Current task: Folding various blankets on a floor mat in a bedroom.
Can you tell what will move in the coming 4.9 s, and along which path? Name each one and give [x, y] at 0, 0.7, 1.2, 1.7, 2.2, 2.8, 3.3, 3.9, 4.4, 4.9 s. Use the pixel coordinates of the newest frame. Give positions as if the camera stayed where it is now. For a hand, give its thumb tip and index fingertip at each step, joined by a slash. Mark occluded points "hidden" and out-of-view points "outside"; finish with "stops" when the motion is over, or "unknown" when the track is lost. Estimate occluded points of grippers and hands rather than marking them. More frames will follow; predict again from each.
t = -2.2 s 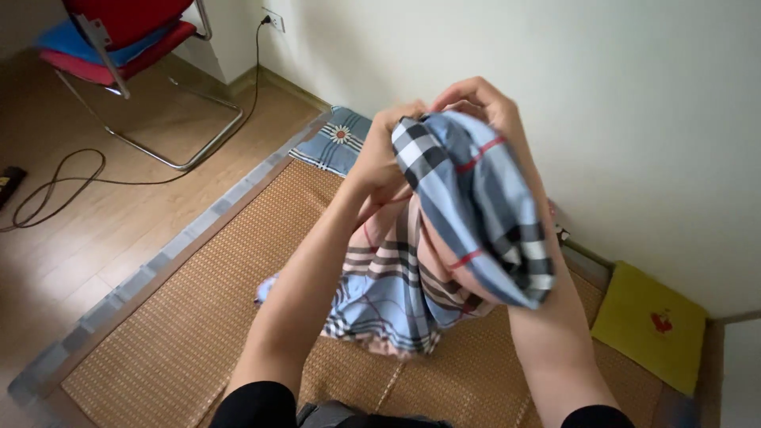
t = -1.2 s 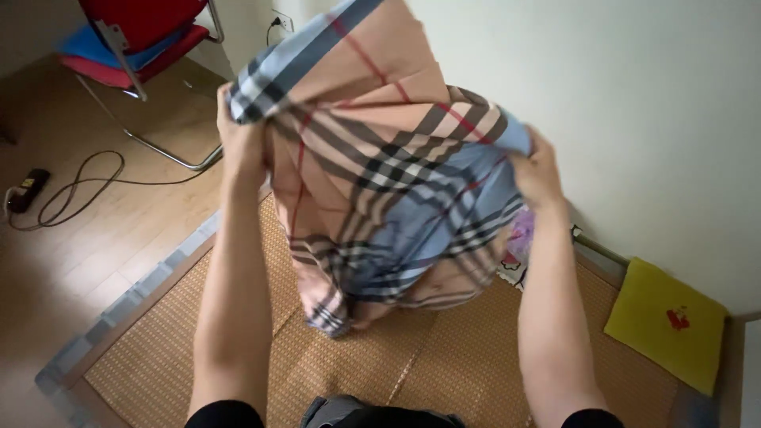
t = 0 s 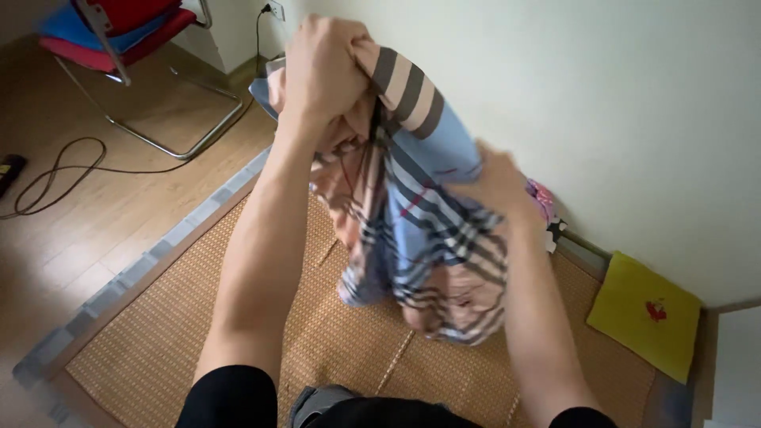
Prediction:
blue and peach plaid blanket: [404, 202] [358, 188] [370, 195] [411, 201] [424, 232] [427, 226] [418, 195] [402, 199] [414, 221] [405, 221]
left hand: [359, 56]/[363, 49] [199, 58]/[201, 44] [214, 83]/[209, 76] [365, 175]/[367, 177] [413, 229]/[390, 162] [376, 166]/[385, 176] [397, 98]/[415, 96] [391, 130]/[401, 123] [402, 201]/[384, 123] [401, 146]/[394, 121]
right hand: [447, 188]/[457, 149] [522, 141]/[521, 141] [530, 152]/[526, 142] [517, 100]/[506, 111] [488, 128]/[476, 127] [504, 155]/[498, 154] [457, 111]/[444, 125] [440, 158]/[443, 152] [462, 164]/[448, 162] [453, 204]/[442, 161]

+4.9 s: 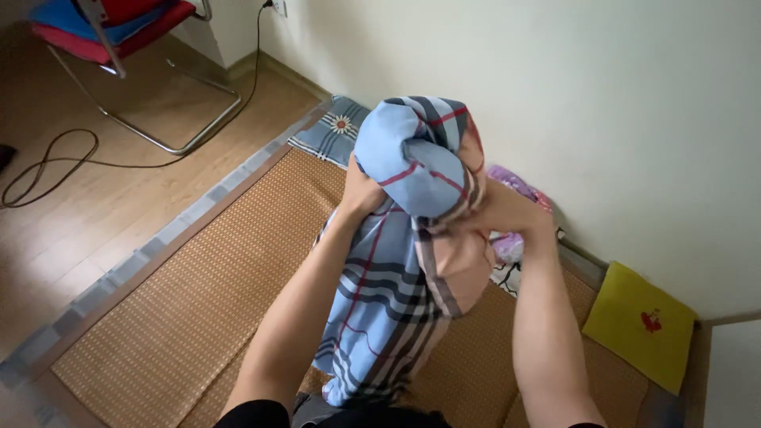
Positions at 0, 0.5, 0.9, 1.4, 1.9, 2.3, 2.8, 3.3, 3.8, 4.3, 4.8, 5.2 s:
blue and peach plaid blanket: [404, 244] [346, 230] [341, 238] [337, 241] [344, 245] [342, 245] [345, 256] [339, 97] [310, 261] [315, 294] [315, 280] [314, 272]
left hand: [404, 167]/[397, 141] [309, 164]/[302, 149] [304, 197]/[298, 181] [300, 220]/[299, 193] [292, 235]/[295, 201] [329, 209]/[304, 137] [304, 179]/[302, 164] [278, 70]/[239, 20] [298, 369]/[304, 355] [308, 411]/[309, 397] [319, 379]/[335, 342] [301, 356]/[305, 344]
right hand: [454, 229]/[445, 183] [393, 162]/[391, 151] [377, 181]/[372, 172] [389, 205]/[383, 199] [399, 212]/[379, 204] [396, 174]/[389, 169] [382, 195]/[381, 181] [415, 65]/[405, 41] [371, 342]/[355, 335] [377, 375]/[369, 372] [359, 359]/[350, 352] [345, 373]/[343, 328]

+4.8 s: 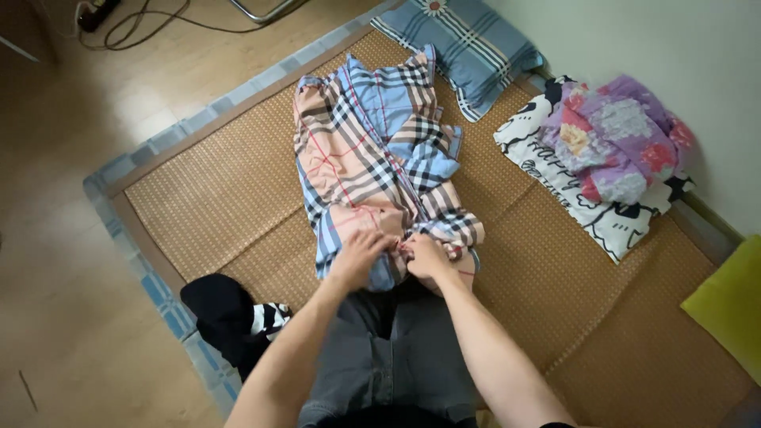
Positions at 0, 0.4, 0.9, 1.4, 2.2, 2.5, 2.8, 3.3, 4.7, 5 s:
blue and peach plaid blanket: [380, 172] [381, 164] [379, 173] [379, 208] [375, 198] [375, 200] [373, 198] [369, 194] [369, 183] [367, 184]
left hand: [368, 268]/[390, 238] [355, 243]/[360, 234] [355, 250]/[361, 243] [347, 257]/[342, 257] [374, 252]/[365, 225] [374, 259]/[367, 232] [361, 296]/[370, 250] [363, 281]/[364, 249] [378, 236]/[378, 187] [375, 236]/[373, 189]
right hand: [410, 261]/[402, 252] [394, 269]/[400, 226] [429, 258]/[423, 249] [424, 259]/[421, 256] [392, 232]/[399, 218] [395, 236]/[401, 219] [384, 247]/[390, 243] [403, 272]/[388, 242] [386, 185]/[391, 172] [379, 237]/[377, 196]

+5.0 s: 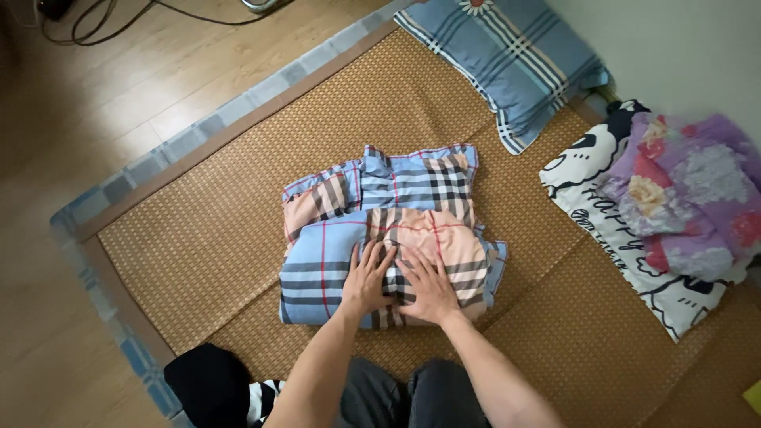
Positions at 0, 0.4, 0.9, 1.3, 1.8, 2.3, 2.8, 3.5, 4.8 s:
left hand: [394, 303]/[393, 246] [387, 323]/[386, 280] [372, 280]/[386, 255] [372, 270]/[376, 254] [371, 244]/[370, 234] [393, 274]/[382, 214] [397, 261]/[378, 208] [396, 252]/[365, 209] [380, 237]/[379, 229]
right hand: [398, 308]/[398, 260] [404, 325]/[399, 280] [411, 303]/[396, 262] [413, 290]/[404, 259] [410, 245]/[408, 232] [409, 228]/[409, 210] [410, 241]/[413, 231] [436, 273]/[471, 278] [451, 218]/[425, 227]

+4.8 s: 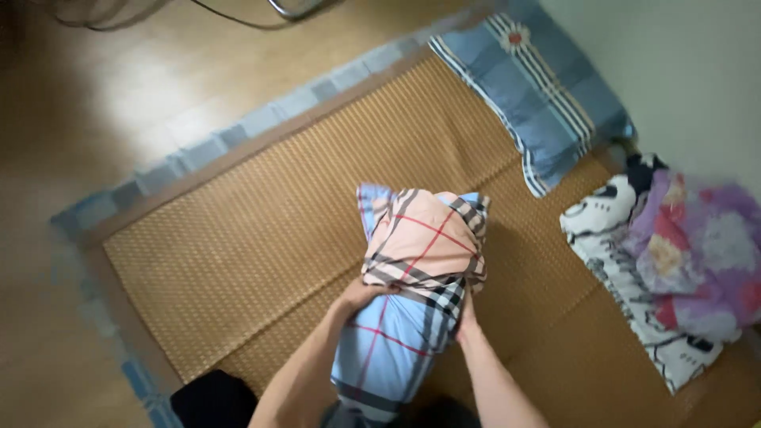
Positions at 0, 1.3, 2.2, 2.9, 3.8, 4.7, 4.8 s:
blue and peach plaid blanket: [410, 291] [609, 223] [612, 150] [604, 92] [676, 82] stops
left hand: [394, 292]/[391, 278] [559, 229]/[547, 220] [572, 181]/[556, 174] [552, 139]/[545, 132] [547, 112]/[546, 109] [460, 152]/[471, 171] [469, 140]/[475, 160]
right hand: [465, 275]/[435, 277] [632, 162]/[612, 155] [625, 118]/[628, 110] [572, 126]/[596, 94] [541, 113]/[539, 108] [474, 152]/[453, 173] [482, 142]/[459, 158]

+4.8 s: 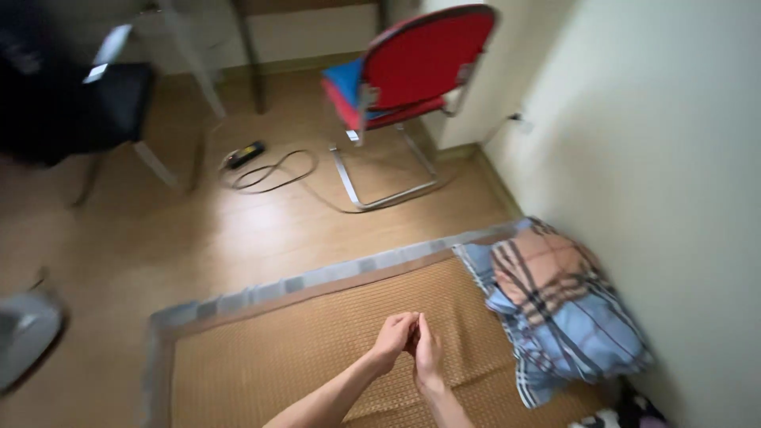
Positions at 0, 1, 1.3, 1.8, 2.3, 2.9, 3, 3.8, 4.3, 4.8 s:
left hand: [415, 313]/[417, 329] outside outside outside outside outside outside outside outside outside
right hand: [426, 317]/[409, 324] outside outside outside outside outside outside outside outside outside

